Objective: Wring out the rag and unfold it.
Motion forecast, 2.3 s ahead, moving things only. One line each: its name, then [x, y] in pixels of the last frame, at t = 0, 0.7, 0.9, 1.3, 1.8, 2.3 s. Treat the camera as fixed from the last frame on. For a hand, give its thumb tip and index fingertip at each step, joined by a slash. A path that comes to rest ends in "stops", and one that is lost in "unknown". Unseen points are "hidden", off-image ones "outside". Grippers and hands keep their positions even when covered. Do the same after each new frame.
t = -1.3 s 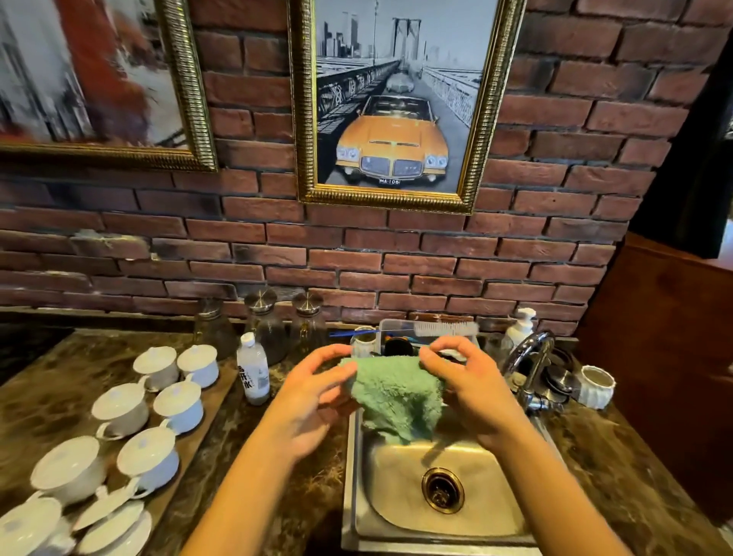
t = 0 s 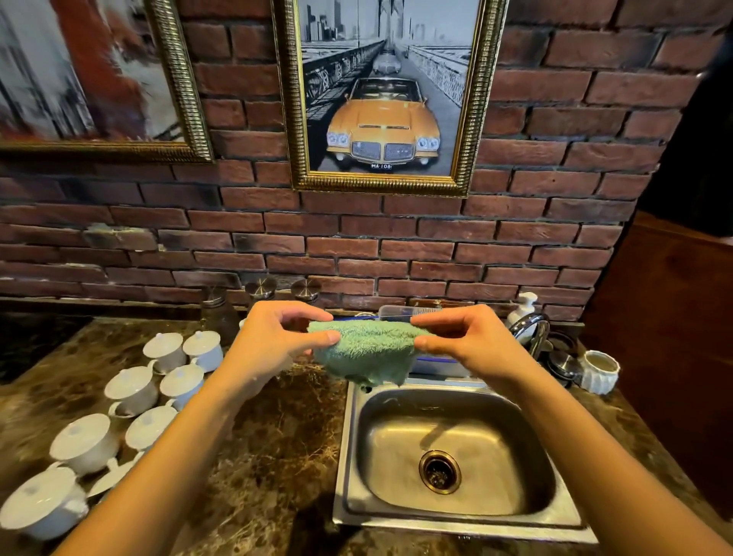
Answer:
green rag: [366, 349] [364, 341] [365, 349] [331, 396] [305, 436] [307, 454]
left hand: [339, 336]/[334, 319] [322, 308]/[320, 301] [336, 336]/[341, 327] [300, 395]/[309, 378] [287, 446]/[291, 432] [289, 463]/[286, 435]
right hand: [417, 345]/[412, 320] [413, 311]/[403, 304] [398, 320]/[390, 316] [360, 390]/[354, 377] [324, 444]/[327, 427] [330, 459]/[327, 437]

